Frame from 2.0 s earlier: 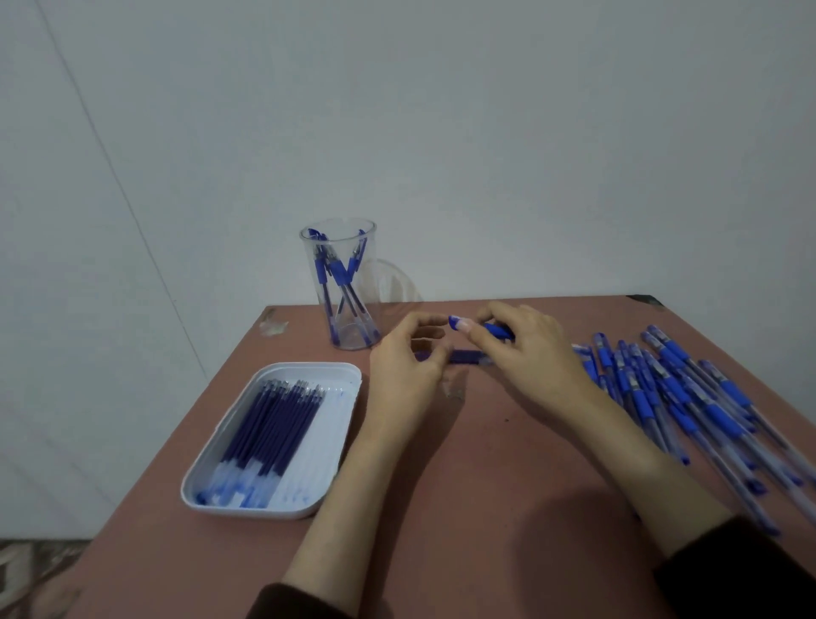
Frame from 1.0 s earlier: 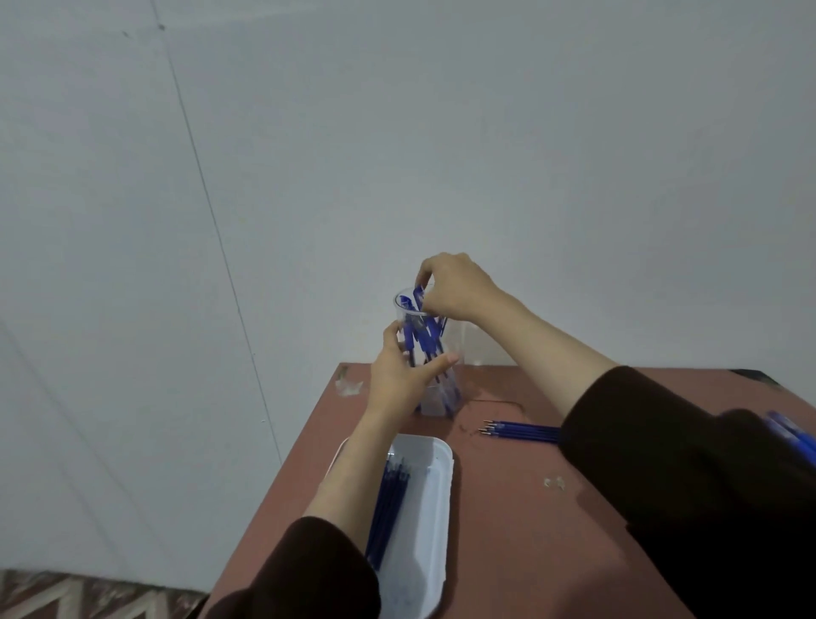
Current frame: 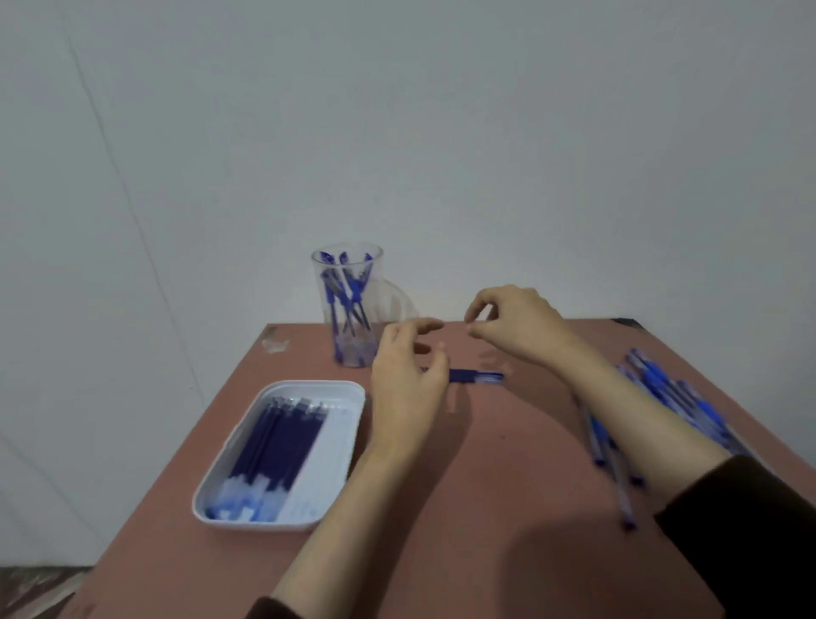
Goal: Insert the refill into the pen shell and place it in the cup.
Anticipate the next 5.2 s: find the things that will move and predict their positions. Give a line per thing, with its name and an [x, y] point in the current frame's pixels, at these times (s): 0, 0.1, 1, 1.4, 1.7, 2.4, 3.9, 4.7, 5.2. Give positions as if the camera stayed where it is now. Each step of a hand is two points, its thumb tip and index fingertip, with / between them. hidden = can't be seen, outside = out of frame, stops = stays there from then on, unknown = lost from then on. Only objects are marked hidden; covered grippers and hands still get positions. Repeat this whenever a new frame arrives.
clear pen barrel with blue grip: hidden hidden [570, 388] [475, 378] [482, 386] [515, 368] [481, 361] [478, 378] [497, 364]
clear pen cap with blue clip: hidden hidden [537, 343] [430, 366] [430, 378] [448, 385] [480, 445] stops
small silver pen tip cone: hidden hidden hidden hidden hidden [481, 352] [451, 338] [434, 369] [446, 396]
left hand: [438, 349]/[447, 321] [465, 368]/[475, 343] [456, 377]/[469, 357] [412, 383]/[427, 346] [420, 394]/[439, 357] [440, 377]/[444, 376] [439, 350]/[429, 328] [440, 353]/[438, 361] [415, 345]/[418, 369]
right hand: [472, 326]/[463, 323] [516, 349]/[510, 348] [543, 355]/[569, 364] [446, 379]/[441, 366] [447, 382]/[441, 372] [493, 366]/[486, 345] [458, 349]/[457, 359] [446, 378]/[450, 371] [472, 364]/[472, 360]

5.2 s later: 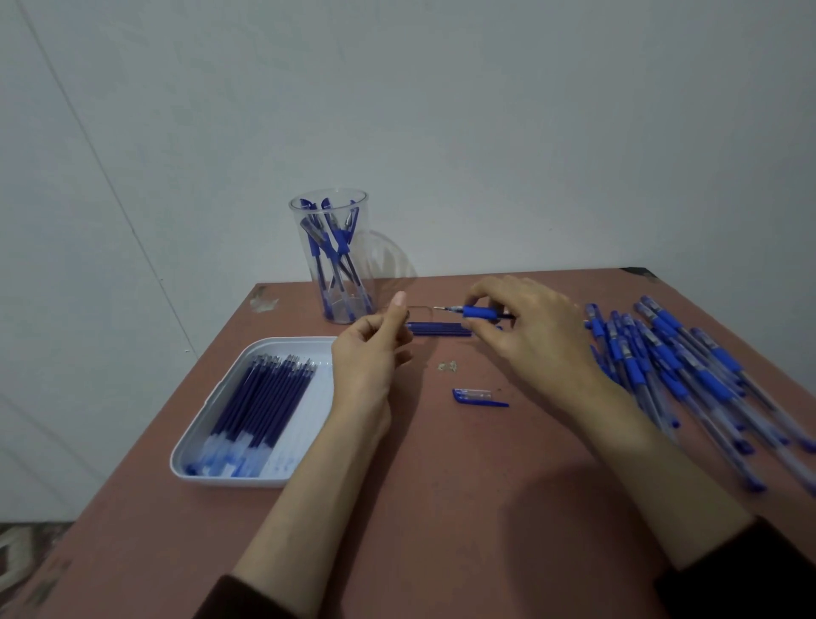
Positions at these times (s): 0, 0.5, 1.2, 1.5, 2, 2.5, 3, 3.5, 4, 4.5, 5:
clear pen barrel with blue grip: [495, 314] [513, 310] [483, 323] [497, 319] [515, 310] [466, 309] [460, 327] [455, 329] [461, 327] [493, 311] [496, 305]
small silver pen tip cone: [440, 350] [453, 377] stops
blue ink refill: [449, 309] [467, 294] [435, 312] [423, 304] [420, 307] [411, 302] [417, 316] stops
left hand: [405, 295]/[409, 321] [457, 382]/[471, 360] [440, 319]/[446, 313] [382, 292]/[384, 294] [371, 294]/[375, 295] [378, 313]/[354, 290] [368, 313]/[348, 279] [298, 377]/[292, 383] [294, 366]/[279, 369] [378, 283]/[365, 280] [395, 282]/[371, 275]
right hand: [467, 315]/[467, 310] [478, 304]/[482, 298] [446, 327]/[452, 318] [465, 324]/[470, 317] [468, 297]/[462, 290] [439, 308]/[431, 314] [441, 324]/[440, 321] [434, 326]/[435, 329] [440, 322]/[439, 327] [474, 310]/[468, 313] [477, 305]/[468, 305]

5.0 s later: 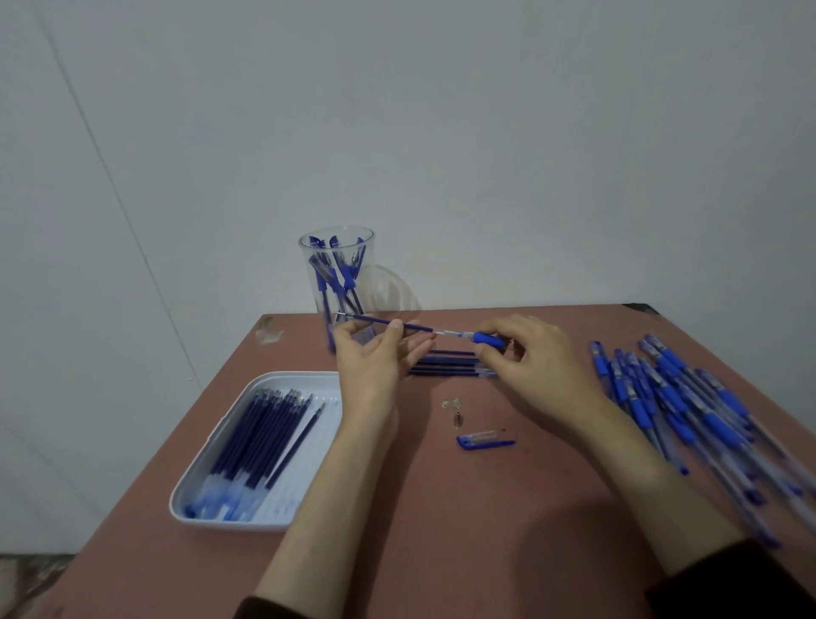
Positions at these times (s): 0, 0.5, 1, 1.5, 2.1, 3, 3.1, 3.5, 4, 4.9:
clear pen barrel with blue grip: [500, 343] [494, 348] [520, 336] [516, 340] [474, 349] [485, 367] [486, 366] [483, 364] [484, 375] [510, 341]
clear pen cap with blue clip: [481, 440] [481, 440] [481, 440] [481, 440] [481, 440] [481, 440] [481, 440] [481, 440] [481, 440] [450, 385]
small silver pen tip cone: [458, 417] [458, 417] hidden hidden [421, 324] [439, 324] [443, 320] [446, 320] [447, 327] [469, 322]
blue ink refill: [403, 325] [419, 330] [520, 336] [516, 340] [447, 336] [485, 367] [486, 366] [483, 364] [484, 375] hidden
left hand: [399, 319]/[376, 312] [416, 324]/[393, 313] [466, 390]/[483, 379] [460, 415]/[484, 412] [427, 328]/[418, 306] [451, 325]/[431, 298] [450, 326]/[444, 315] [451, 316]/[453, 319] [449, 323]/[465, 329] [470, 392]/[462, 384]
right hand: [481, 343]/[471, 342] [471, 347]/[464, 339] [511, 301]/[487, 296] [506, 307]/[482, 303] [458, 351]/[444, 352] [451, 340]/[439, 359] [453, 335]/[444, 354] [456, 335]/[443, 355] [456, 341]/[437, 357] [486, 332]/[476, 332]

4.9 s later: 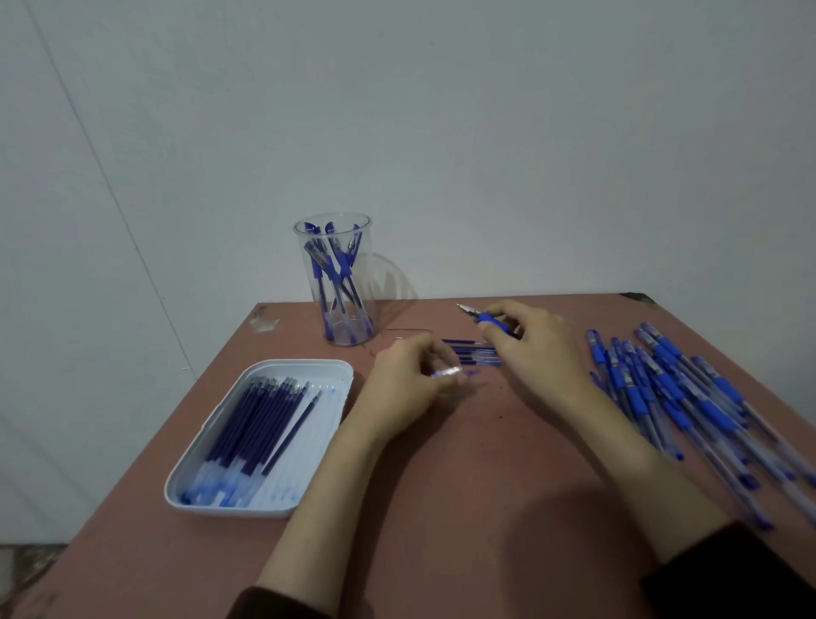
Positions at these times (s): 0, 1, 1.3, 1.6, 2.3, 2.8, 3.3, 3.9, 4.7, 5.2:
clear pen barrel with blue grip: [507, 328] [494, 340] [496, 345] [497, 344] [458, 288] [349, 206] [347, 271] hidden hidden hidden
clear pen cap with blue clip: [447, 373] [436, 338] [456, 342] [462, 342] [416, 258] [336, 159] [333, 232] hidden hidden hidden
clear pen barrel with blue grip: hidden hidden hidden hidden hidden hidden hidden hidden [612, 442] [484, 333]
clear pen cap with blue clip: hidden hidden hidden hidden hidden hidden hidden hidden [571, 388] [450, 326]
left hand: [468, 380]/[460, 371] [457, 346]/[447, 325] [470, 354]/[471, 336] [463, 356]/[472, 337] [367, 270]/[309, 205] [370, 277]/[298, 229] [370, 280]/[317, 240] [388, 298]/[368, 254] [471, 368]/[486, 346] [424, 334]/[433, 309]
right hand: [484, 320]/[474, 320] [450, 331]/[450, 338] [439, 331]/[478, 363] [441, 334]/[469, 344] [423, 277]/[415, 266] [341, 178]/[336, 158] [352, 216]/[339, 220] [423, 249]/[417, 235] [562, 385]/[594, 381] [443, 326]/[453, 330]

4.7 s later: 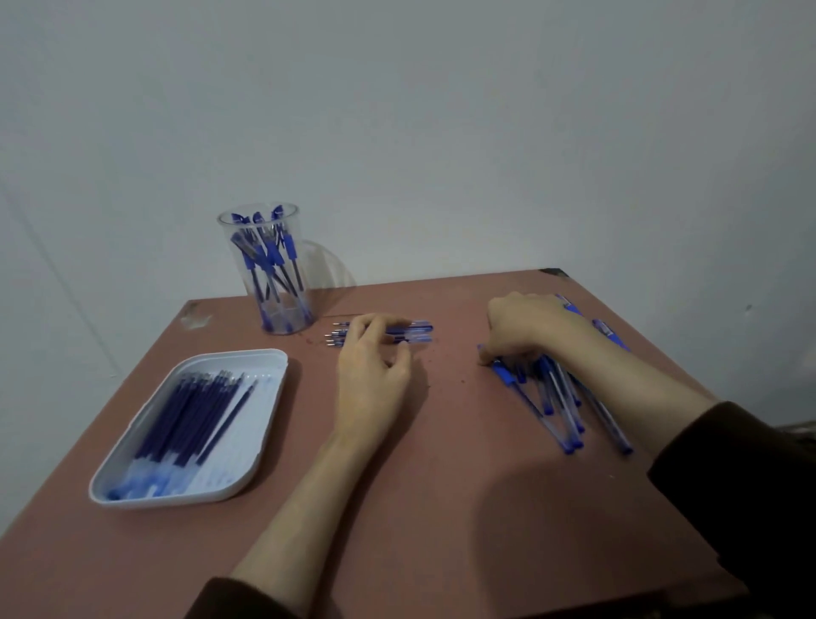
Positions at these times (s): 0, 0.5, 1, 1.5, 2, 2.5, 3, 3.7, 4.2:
clear pen barrel with blue grip: [524, 397] [408, 310] [414, 324] [440, 310] [407, 344] [376, 318] [395, 317] [433, 304] [429, 310]
clear pen cap with blue clip: [487, 354] [374, 306] [365, 314] [402, 360] [407, 385] stops
small silver pen tip cone: hidden hidden hidden [407, 295] [360, 301] [343, 302] [362, 302] [374, 345] [381, 372]
left hand: [399, 344]/[412, 323] [352, 316]/[358, 292] [361, 317]/[365, 303] [396, 355]/[398, 355] [370, 308]/[387, 297] [359, 297]/[366, 297] [363, 310]/[350, 283] [386, 348]/[387, 336] [387, 373]/[393, 349]
right hand: [483, 353]/[507, 346] [369, 307]/[379, 310] [370, 311]/[362, 308] [423, 308]/[416, 300] [377, 312]/[364, 334] [355, 319]/[344, 314] [368, 313]/[368, 313] [406, 301]/[405, 295] [402, 308]/[401, 304]

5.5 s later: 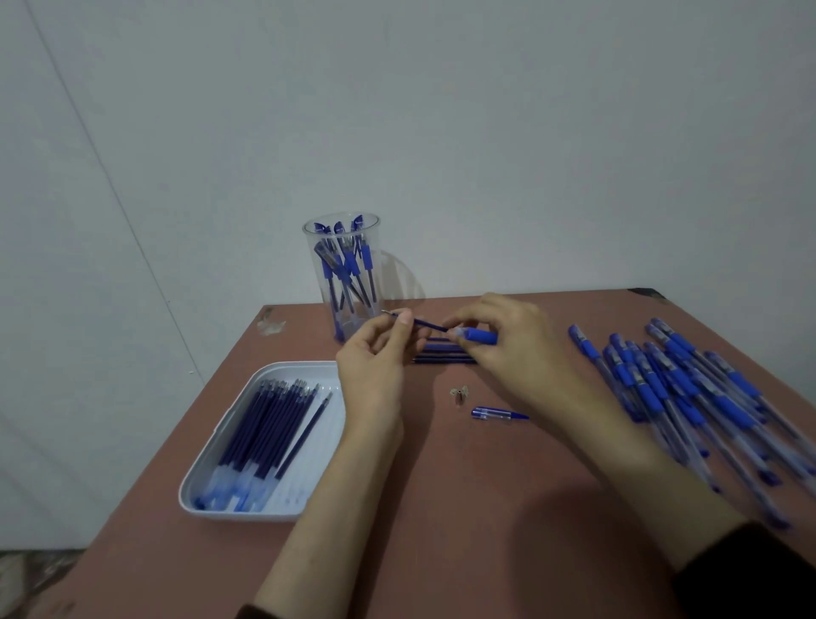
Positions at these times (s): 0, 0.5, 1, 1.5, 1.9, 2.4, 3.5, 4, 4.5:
clear pen barrel with blue grip: [491, 338] [479, 340] [482, 343] [468, 357] [468, 358] [498, 329] [493, 334] [492, 334] [514, 325]
blue ink refill: [428, 324] [427, 340] [422, 341] [422, 341] [422, 341] hidden hidden hidden hidden
blue ink refill: [301, 438] [301, 438] [301, 438] [315, 407] [326, 382] [437, 326] [399, 306] [409, 311] [512, 319]
left hand: [407, 313]/[416, 315] [374, 314]/[366, 300] [381, 315]/[380, 296] [311, 365]/[311, 350] [317, 380]/[302, 411] [423, 310]/[428, 296] [385, 297]/[379, 286] [393, 302]/[389, 292] [457, 329]/[464, 303]
right hand: [448, 327]/[440, 324] [458, 337]/[462, 351] [461, 339]/[454, 345] [439, 355]/[428, 351] [443, 355]/[429, 352] [471, 316]/[469, 318] [467, 321]/[462, 327] [464, 328]/[459, 326] [496, 286]/[478, 285]

